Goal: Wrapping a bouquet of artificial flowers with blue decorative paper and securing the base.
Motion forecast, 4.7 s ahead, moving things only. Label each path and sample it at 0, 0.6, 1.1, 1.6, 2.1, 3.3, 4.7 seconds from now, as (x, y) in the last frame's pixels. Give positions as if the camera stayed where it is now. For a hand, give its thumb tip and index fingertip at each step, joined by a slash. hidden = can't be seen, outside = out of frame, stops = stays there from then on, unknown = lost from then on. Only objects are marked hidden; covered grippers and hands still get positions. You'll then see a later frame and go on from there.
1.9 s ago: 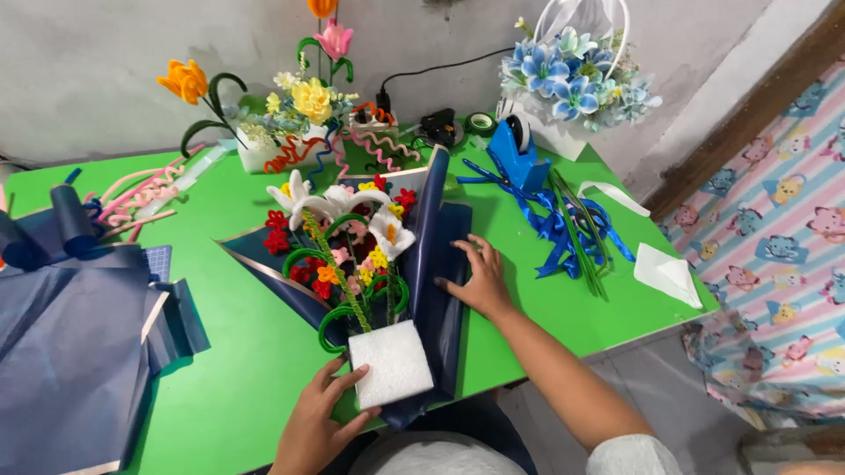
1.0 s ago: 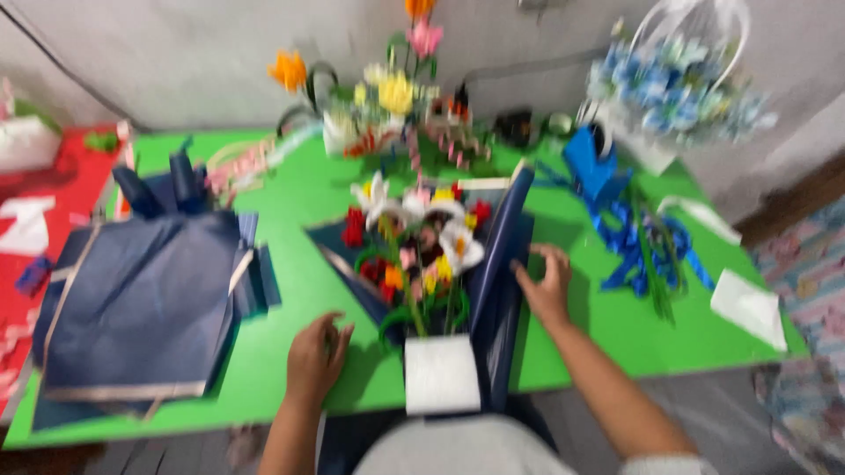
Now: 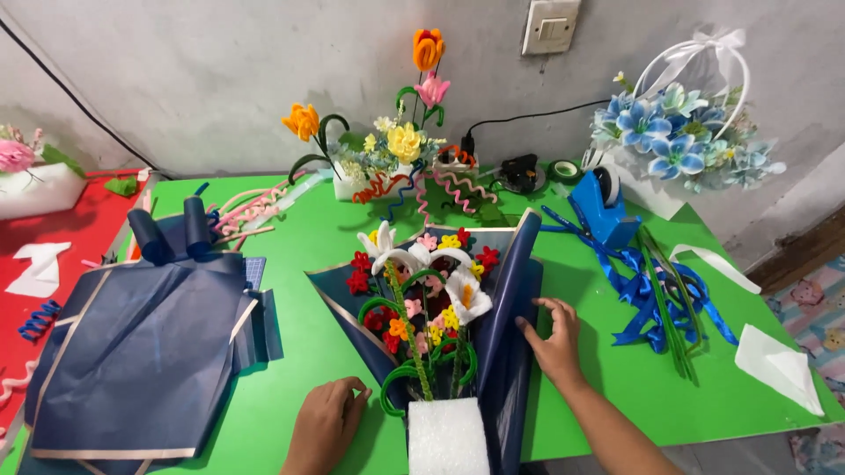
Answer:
pipe-cleaner flower bouquet with white foam base: (425, 323) (425, 323) (425, 323) (430, 320) (428, 313) (431, 310) (427, 304)
left hand: (367, 396)/(361, 391) (370, 399)/(364, 393) (373, 402)/(366, 399) (459, 451)/(455, 410) (482, 454)/(485, 406) outside/(514, 402) (489, 467)/(519, 392)
right hand: (520, 321)/(533, 304) (520, 324)/(533, 306) (518, 326)/(531, 308) (521, 325)/(529, 308) (516, 343)/(519, 320) (516, 437)/(513, 395) (525, 365)/(569, 328)

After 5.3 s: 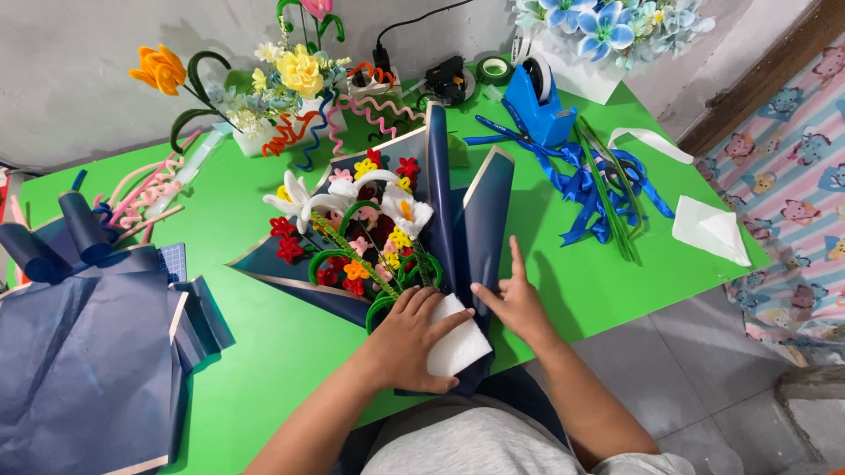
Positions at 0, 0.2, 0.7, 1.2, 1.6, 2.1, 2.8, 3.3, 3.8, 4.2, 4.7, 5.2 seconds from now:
left hand: (457, 385)/(472, 312) (456, 384)/(475, 313) (455, 385)/(476, 314) (446, 383)/(472, 316) (451, 382)/(476, 314) (449, 374)/(473, 304) (446, 373)/(471, 308) (450, 369)/(492, 359) (451, 370)/(484, 359) (452, 371)/(482, 359) (453, 373)/(481, 361) (460, 394)/(481, 363)
right hand: (474, 286)/(515, 236) (478, 284)/(530, 225) (491, 275)/(518, 221) (483, 283)/(512, 221) (487, 280)/(510, 216) (481, 282)/(513, 240) (479, 282)/(500, 210) (477, 266)/(493, 198) (474, 265)/(489, 196) (474, 265)/(487, 195) (474, 265)/(488, 195) (474, 258)/(496, 194)

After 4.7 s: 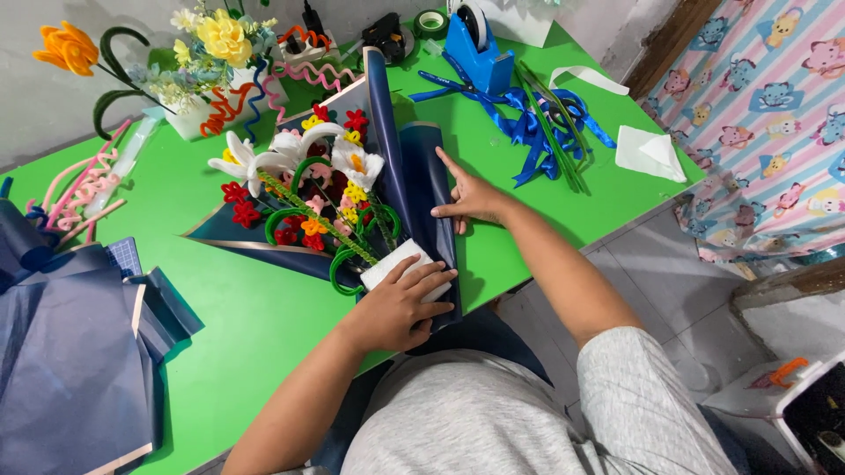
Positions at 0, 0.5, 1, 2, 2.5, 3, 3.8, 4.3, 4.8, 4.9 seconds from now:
left hand: (429, 321)/(453, 305) (438, 339)/(454, 307) (445, 329)/(451, 292) (358, 304)/(332, 285) (376, 313)/(314, 280) (365, 322)/(316, 277) (374, 344)/(345, 309) (372, 340)/(349, 309) (363, 338)/(333, 308) (363, 338)/(333, 307)
right hand: (436, 218)/(440, 148) (434, 210)/(447, 146) (438, 203)/(457, 145) (439, 252)/(452, 193) (430, 247)/(456, 189) (438, 253)/(451, 208) (439, 232)/(443, 192) (439, 232)/(448, 190) stops

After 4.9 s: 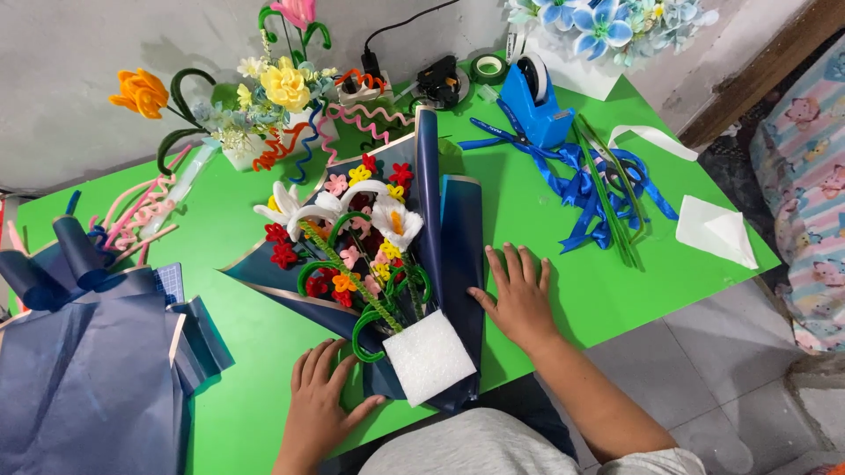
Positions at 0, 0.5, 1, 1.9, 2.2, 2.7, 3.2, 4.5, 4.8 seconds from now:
left hand: (384, 397)/(358, 359) (384, 397)/(358, 358) (385, 398)/(360, 360) (368, 373)/(335, 342) (372, 375)/(335, 342) (376, 375)/(335, 342) (376, 375)/(335, 340) (415, 402)/(400, 346) (421, 431)/(447, 341)
right hand: (472, 291)/(490, 248) (472, 290)/(491, 248) (473, 290)/(492, 248) (477, 289)/(493, 249) (477, 289)/(494, 249) (478, 288)/(494, 249) (479, 288)/(495, 248) (477, 305)/(473, 275) (485, 292)/(493, 256)

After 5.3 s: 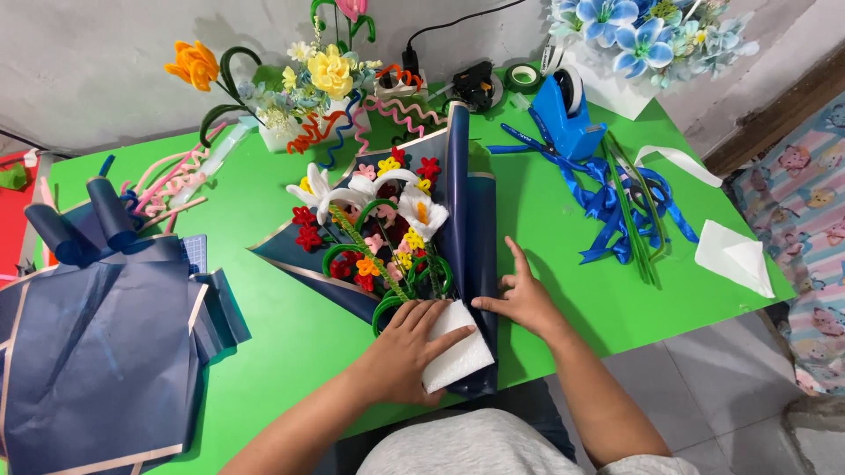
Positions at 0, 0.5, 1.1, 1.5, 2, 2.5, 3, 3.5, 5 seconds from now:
pipe-cleaner flower bouquet with white foam base: (388, 247) (384, 234) (386, 234) (397, 232) (401, 225) (402, 225) (403, 219) (401, 221) (388, 241)
navy wrapping paper sheet: (482, 267) (489, 251) (488, 247) (495, 242) (495, 240) (494, 240) (500, 244) (493, 241) (493, 241)
left hand: (443, 397)/(474, 327) (448, 383)/(473, 311) (445, 380)/(473, 310) (437, 382)/(474, 318) (434, 376)/(473, 315) (446, 375)/(479, 312) (456, 385)/(458, 334) (400, 365)/(402, 335) (454, 383)/(449, 319)
right hand: (473, 301)/(508, 237) (488, 289)/(513, 248) (479, 283)/(507, 245) (482, 278)/(515, 246) (490, 279)/(497, 233) (487, 273)/(507, 229) (498, 250)/(531, 210) (473, 313)/(486, 256) (503, 315)/(476, 281)

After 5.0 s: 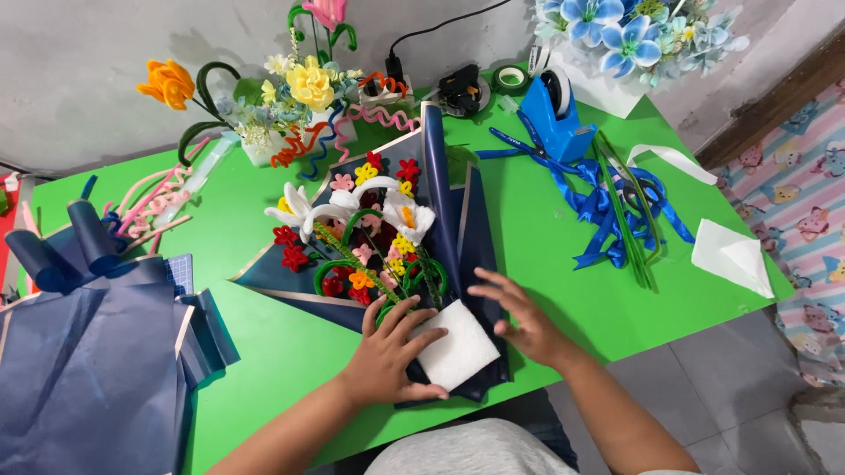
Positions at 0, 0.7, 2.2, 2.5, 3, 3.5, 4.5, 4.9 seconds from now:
pipe-cleaner flower bouquet with white foam base: (378, 255) (376, 252) (383, 240) stops
left hand: (449, 400)/(443, 333) (447, 388)/(442, 331) (443, 379)/(452, 348) (456, 376)/(465, 339) (462, 369)/(467, 330) (455, 369)/(463, 333) (465, 376)/(456, 329) (466, 382)/(458, 333)
right hand: (498, 328)/(470, 292) (477, 275)/(503, 217) (474, 255)/(495, 220) (474, 257)/(494, 219) (477, 271)/(501, 222) (482, 286)/(505, 226) (486, 295)/(504, 246) (490, 296)/(495, 266)

